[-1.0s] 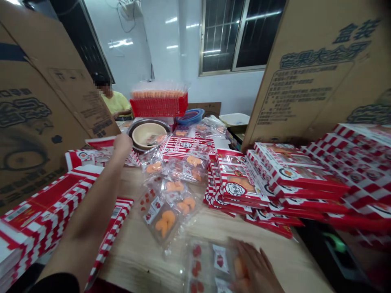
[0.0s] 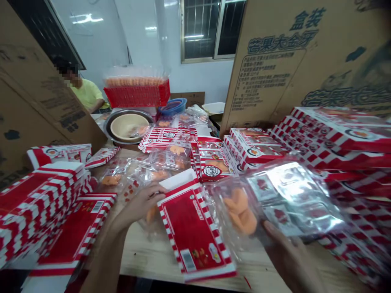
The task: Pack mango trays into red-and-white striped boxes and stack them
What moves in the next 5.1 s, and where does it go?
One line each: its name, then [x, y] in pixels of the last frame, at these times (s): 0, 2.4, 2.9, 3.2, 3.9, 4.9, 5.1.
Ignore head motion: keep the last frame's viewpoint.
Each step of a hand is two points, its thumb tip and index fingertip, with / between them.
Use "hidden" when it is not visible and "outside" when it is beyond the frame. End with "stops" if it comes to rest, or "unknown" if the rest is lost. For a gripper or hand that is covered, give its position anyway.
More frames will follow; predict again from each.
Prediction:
clear-wrapped mango tray: [278, 201] [228, 200] hidden hidden hidden hidden hidden
clear-wrapped mango tray: [139, 199] [139, 199] [139, 199] [139, 199] [139, 199] [161, 195] [184, 225]
red-and-white striped box: [195, 230] [219, 280] [197, 258] [197, 285] stops
red-and-white striped box: [103, 156] [103, 156] [103, 156] [103, 154] [136, 147] [215, 249] [216, 282]
left hand: [163, 193]/[168, 195] [199, 227]/[192, 236] [165, 197]/[162, 201] [108, 151]/[109, 152] [96, 156]/[83, 144] [150, 180]/[150, 185] [174, 176]/[179, 181]
right hand: [264, 216]/[255, 210] [249, 176]/[247, 161] [216, 236]/[217, 252] [234, 215]/[232, 210] [238, 215]/[237, 195] [239, 232]/[234, 222] [248, 209]/[215, 220]

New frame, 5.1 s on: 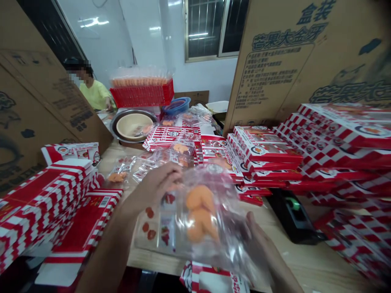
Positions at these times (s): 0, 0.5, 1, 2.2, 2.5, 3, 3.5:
clear-wrapped mango tray: [186, 218] [250, 239] [310, 196] hidden hidden hidden hidden
red-and-white striped box: [217, 278] [217, 278] [238, 264] [239, 263] [232, 235] stops
left hand: [177, 172]/[181, 177] [189, 170]/[195, 172] [216, 216]/[216, 215] [209, 217]/[209, 223] [128, 159]/[122, 156] unknown
right hand: [251, 205]/[217, 216] [281, 235]/[263, 225] [265, 197]/[257, 190] [252, 246]/[246, 258] [246, 223]/[246, 213] unknown

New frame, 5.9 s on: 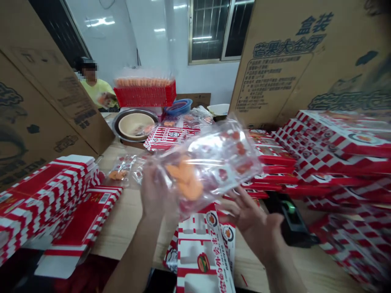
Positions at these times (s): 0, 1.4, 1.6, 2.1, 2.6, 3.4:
clear-wrapped mango tray: [206, 167] [235, 200] hidden hidden hidden hidden
red-and-white striped box: [200, 256] [229, 268] [222, 263] [212, 242] [220, 246] [218, 262]
red-and-white striped box: [84, 221] [84, 221] [84, 221] [84, 221] [91, 219] [209, 190]
left hand: [167, 166]/[175, 168] [209, 230]/[208, 228] [202, 226]/[200, 216] [112, 215]/[93, 208] [106, 222]/[92, 216] [130, 179]/[130, 165]
right hand: [269, 203]/[234, 188] [257, 177]/[249, 170] [248, 231]/[234, 237] [222, 211]/[223, 198] [220, 210]/[221, 197] [221, 210]/[236, 182]

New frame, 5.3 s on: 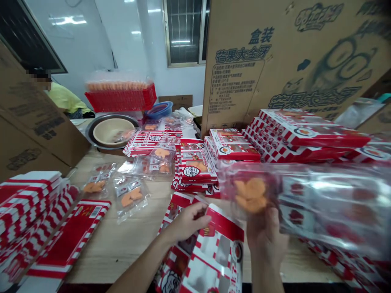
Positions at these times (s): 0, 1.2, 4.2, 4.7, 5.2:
clear-wrapped mango tray: [299, 202] [222, 199] hidden hidden hidden
clear-wrapped mango tray: [130, 194] [130, 194] hidden hidden [217, 185]
red-and-white striped box: [214, 256] [203, 265] hidden [209, 246] [209, 246]
red-and-white striped box: [70, 240] [70, 240] [63, 244] [150, 221] [151, 224]
left hand: [214, 216]/[216, 214] [191, 222]/[179, 230] [96, 220]/[86, 216] [114, 211]/[120, 204] [161, 185]/[158, 188]
right hand: [259, 202]/[257, 189] [248, 180]/[242, 174] unknown

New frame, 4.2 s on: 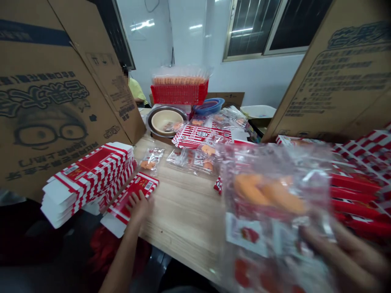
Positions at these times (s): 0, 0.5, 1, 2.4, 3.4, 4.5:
clear-wrapped mango tray: hidden hidden [308, 207] hidden [233, 192] hidden
red-and-white striped box: [131, 202] [193, 211] [195, 214] [200, 241] [215, 267] [211, 264]
left hand: [152, 193]/[144, 187] [165, 190]/[169, 187] [210, 181]/[205, 184] [177, 187]/[181, 179] [203, 220]/[201, 228] [193, 209]/[189, 218]

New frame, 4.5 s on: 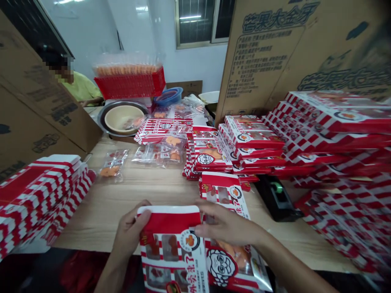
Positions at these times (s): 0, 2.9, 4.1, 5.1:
red-and-white striped box: hidden [194, 172] [217, 163] [217, 163]
red-and-white striped box: [229, 224] [224, 200] [216, 196] [216, 196]
red-and-white striped box: [174, 251] [224, 222] [213, 224] [220, 229]
left hand: [150, 206]/[149, 215] [194, 238]/[189, 199] unknown
right hand: [197, 235]/[186, 217] [259, 200]/[238, 180] [226, 228]/[251, 207] [251, 234]/[250, 239]

